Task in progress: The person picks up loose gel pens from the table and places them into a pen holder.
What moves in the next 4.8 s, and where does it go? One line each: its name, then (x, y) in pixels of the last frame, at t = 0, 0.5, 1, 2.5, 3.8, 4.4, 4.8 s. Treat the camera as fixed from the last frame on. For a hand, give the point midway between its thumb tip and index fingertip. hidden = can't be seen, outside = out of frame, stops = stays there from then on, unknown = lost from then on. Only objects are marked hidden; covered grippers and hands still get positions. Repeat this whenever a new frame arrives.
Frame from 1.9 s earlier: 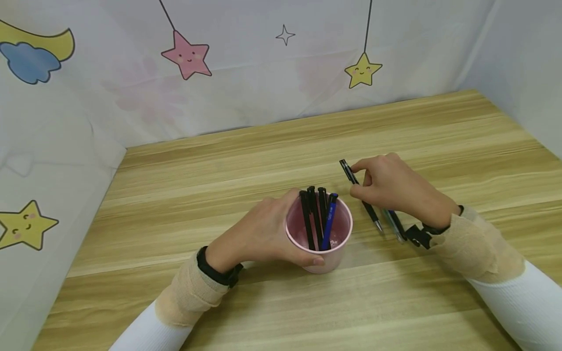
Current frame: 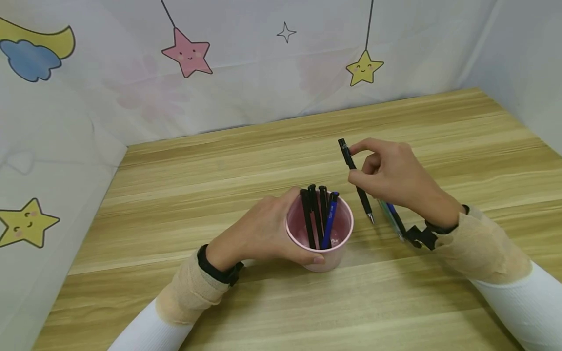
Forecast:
black gel pen with silver tip: (357, 181) (356, 175) (360, 169) (362, 163) (328, 208) stops
right hand: (343, 164) (345, 158) (350, 149) (356, 151) (336, 185) (331, 184) (331, 183)

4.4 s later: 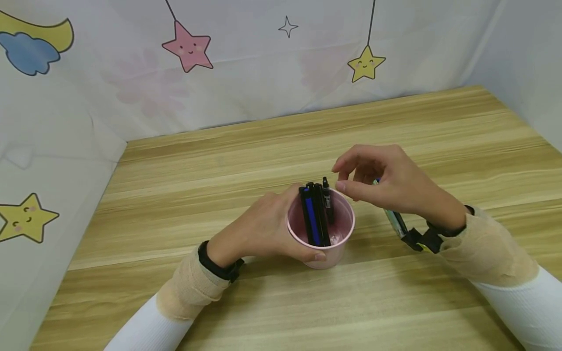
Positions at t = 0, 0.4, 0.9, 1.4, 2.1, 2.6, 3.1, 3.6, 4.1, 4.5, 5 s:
right hand: (333, 181) (332, 179) (333, 179) (334, 177) (335, 179) (336, 180) (336, 181) (339, 182) (343, 181) (345, 182) (348, 181)

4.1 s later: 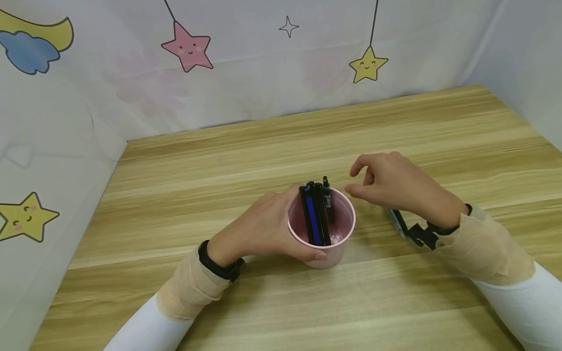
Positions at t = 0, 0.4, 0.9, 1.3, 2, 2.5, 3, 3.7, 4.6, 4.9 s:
green gel pen: (389, 210) (389, 210) (389, 210) (389, 210) (389, 210) (389, 210) (376, 206) (373, 213) (371, 208) (371, 205)
left hand: (316, 227) (317, 225) (317, 225) (316, 225) (317, 218) (307, 220) (305, 224) (303, 230) (304, 227) (306, 225)
right hand: (342, 185) (344, 185) (347, 185) (349, 184) (357, 180) (362, 186) (367, 192) (363, 201) (359, 195) (355, 188)

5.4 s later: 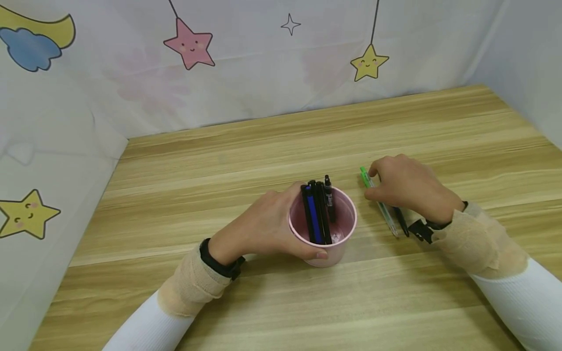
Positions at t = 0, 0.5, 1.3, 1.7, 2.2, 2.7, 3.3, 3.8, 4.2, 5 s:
green gel pen: (379, 202) (378, 203) (376, 197) (373, 193) (370, 193) (369, 193) (368, 191) (366, 188) (365, 186) (364, 179)
right hand: (362, 184) (360, 184) (357, 175) (356, 173) (354, 174) (352, 174) (352, 172) (351, 169) (350, 166) (348, 159)

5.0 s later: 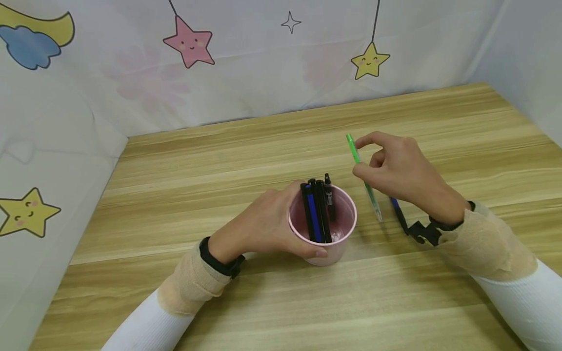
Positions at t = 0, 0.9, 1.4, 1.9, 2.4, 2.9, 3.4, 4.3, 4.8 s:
green gel pen: (364, 177) (363, 168) (364, 163) (364, 157) (366, 153) (367, 149) (366, 147) (357, 146) (354, 151)
right hand: (349, 158) (353, 147) (353, 141) (356, 136) (360, 131) (363, 129) (363, 126) (356, 129) (353, 135)

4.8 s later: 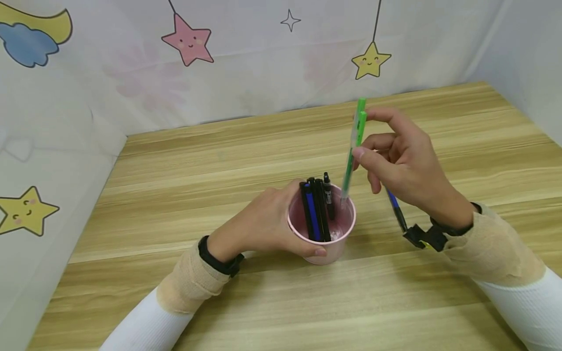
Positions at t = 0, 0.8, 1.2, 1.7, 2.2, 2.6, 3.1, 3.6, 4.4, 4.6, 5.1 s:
green gel pen: (353, 153) (334, 212) stops
right hand: (351, 137) (342, 149) (340, 152) (338, 157) (336, 161) (337, 163) (336, 164) (336, 167) (337, 171) (337, 173) (339, 177)

